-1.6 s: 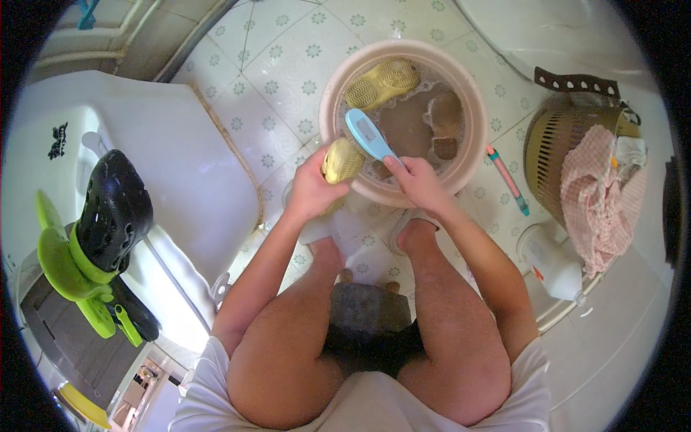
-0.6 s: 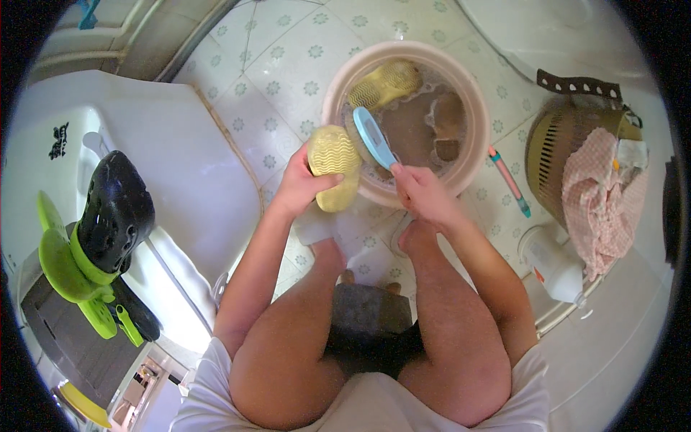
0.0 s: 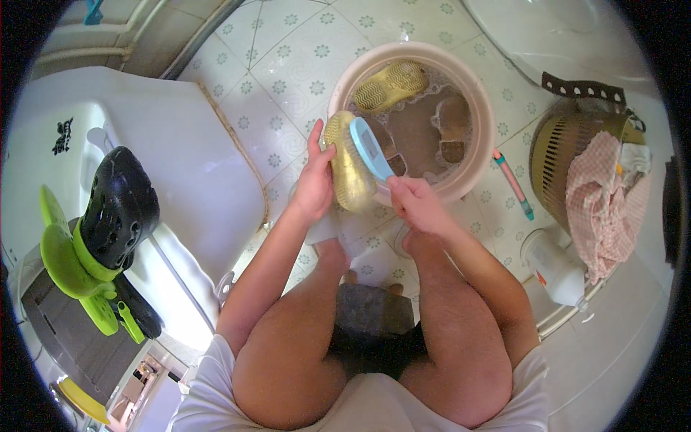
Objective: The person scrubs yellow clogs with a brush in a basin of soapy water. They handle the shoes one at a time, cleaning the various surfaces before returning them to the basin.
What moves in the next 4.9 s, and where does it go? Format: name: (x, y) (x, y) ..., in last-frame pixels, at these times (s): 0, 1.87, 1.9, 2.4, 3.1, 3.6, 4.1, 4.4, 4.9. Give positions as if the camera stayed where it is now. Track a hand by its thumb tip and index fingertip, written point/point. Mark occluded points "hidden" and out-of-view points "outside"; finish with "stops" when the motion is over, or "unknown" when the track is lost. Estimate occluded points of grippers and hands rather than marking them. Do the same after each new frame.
light blue scrub brush: (371, 150) (381, 134) (381, 139) (379, 152) (372, 144) (372, 132) (379, 101) (388, 99) (364, 169)
yellow clog with gray strap: (350, 162) (343, 163) (337, 160) (334, 157) (341, 170) (342, 160) (351, 158) (350, 158) (320, 130)
left hand: (340, 150)/(321, 124) (318, 142)/(349, 138) (311, 143)/(345, 138) (308, 140)/(345, 136) (325, 143)/(358, 143) (319, 139)/(354, 137) (324, 136)/(364, 141) (322, 135)/(363, 142) (294, 126)/(325, 116)
right hand: (389, 176)/(393, 200) (397, 165)/(400, 179) (396, 169)/(400, 184) (394, 172)/(401, 192) (391, 168)/(401, 174) (371, 183)/(382, 171) (369, 154)/(382, 151) (379, 143)/(392, 149) (391, 192)/(397, 193)

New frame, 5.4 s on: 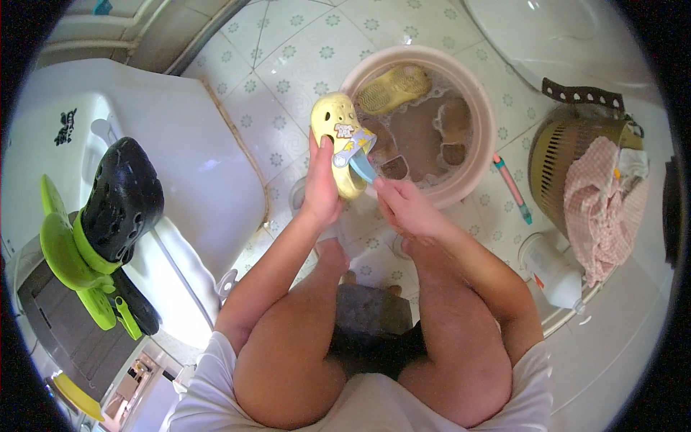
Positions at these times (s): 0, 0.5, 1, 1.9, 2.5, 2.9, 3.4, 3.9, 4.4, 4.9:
light blue scrub brush: (364, 167) (359, 159) (363, 159) (420, 148) (450, 142) (459, 142) (458, 140) (462, 139) stops
yellow clog with gray strap: (340, 143) (334, 135) (318, 124) (293, 123) stops
yellow clog: (394, 89) (394, 89) (394, 89) (394, 89) (415, 89) (428, 95) (429, 112) (434, 107) (437, 107) (421, 108)
left hand: (320, 137)/(331, 123) (320, 133)/(320, 116) (304, 116)/(303, 101) (272, 117)/(261, 118) (387, 121)/(401, 88) (392, 118)/(397, 86) (398, 139)/(398, 91) (399, 136)/(396, 92) (394, 136)/(389, 93) (376, 108)/(395, 116)
right hand: (373, 177)/(380, 203) (371, 170)/(379, 199) (379, 181)/(401, 185) (430, 173)/(440, 184) (458, 169)/(460, 178) (464, 168)/(465, 176) stops

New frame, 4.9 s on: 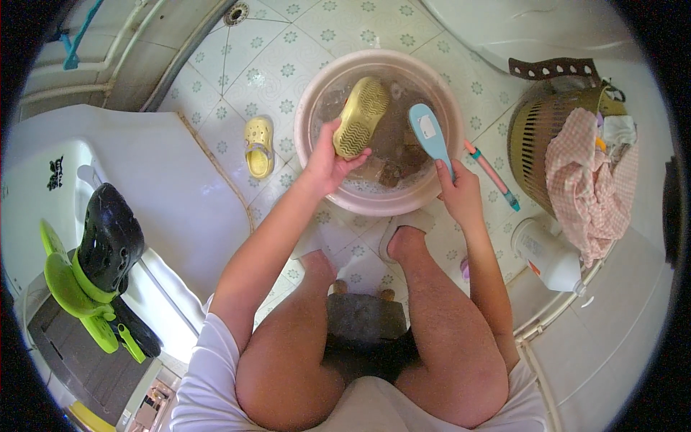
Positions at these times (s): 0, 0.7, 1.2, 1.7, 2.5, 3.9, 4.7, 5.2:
light blue scrub brush: (431, 136) (424, 135) (422, 136) (420, 138) (418, 137) (418, 137) (352, 161) (336, 156)
yellow clog: (361, 117) (356, 92) (356, 102) (366, 128) (359, 138) (334, 148) (321, 156) (323, 157)
left hand: (336, 119)/(357, 124) (363, 149)/(356, 107) (346, 134)/(356, 94) (359, 151)/(344, 115) (351, 134)/(357, 118) (333, 157)/(322, 129) (327, 180)/(307, 142) (328, 179)/(306, 144)
right hand: (438, 161)/(440, 172) (433, 161)/(437, 170) (431, 162)/(435, 170) (430, 163)/(435, 172) (429, 162)/(433, 171) (426, 160)/(430, 169) (369, 181)/(384, 182) (359, 179)/(377, 183)

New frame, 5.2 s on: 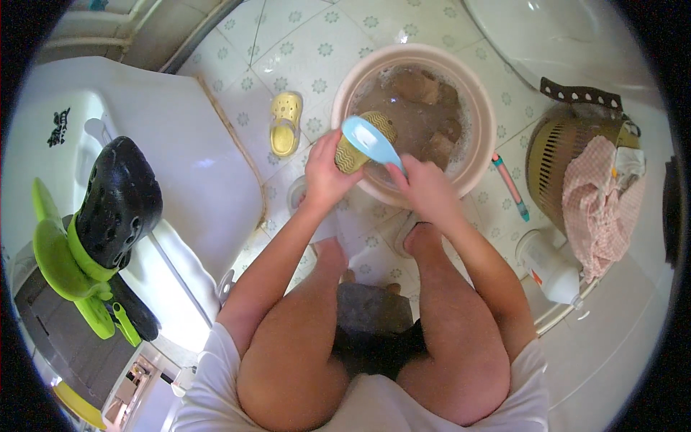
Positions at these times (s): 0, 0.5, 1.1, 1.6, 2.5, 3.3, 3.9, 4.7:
light blue scrub brush: (374, 144) (365, 132) (373, 156) (382, 153) (373, 137) (371, 122) (376, 126) (389, 134)
right hand: (395, 169)/(410, 176) (385, 161)/(402, 169) (389, 177)/(405, 181) (395, 173)/(411, 180) (391, 163)/(408, 172) (388, 152)/(402, 161) (394, 156)/(408, 165) (403, 159)/(412, 170)

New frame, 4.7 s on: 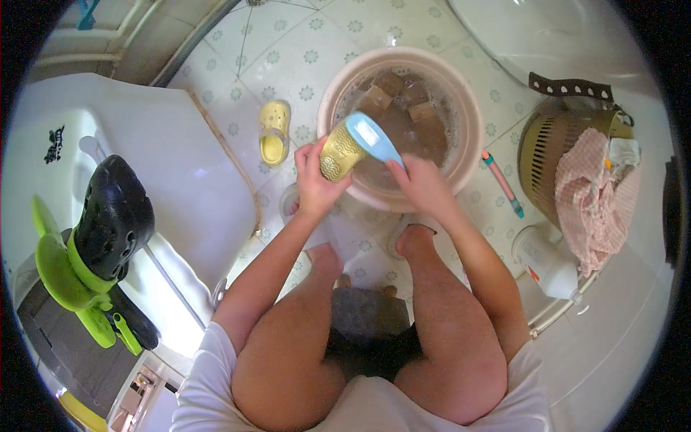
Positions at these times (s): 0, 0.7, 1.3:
light blue scrub brush: (374, 138) (365, 129) (392, 150)
right hand: (388, 163)/(399, 173) (384, 155)/(396, 165) (401, 169)/(411, 179)

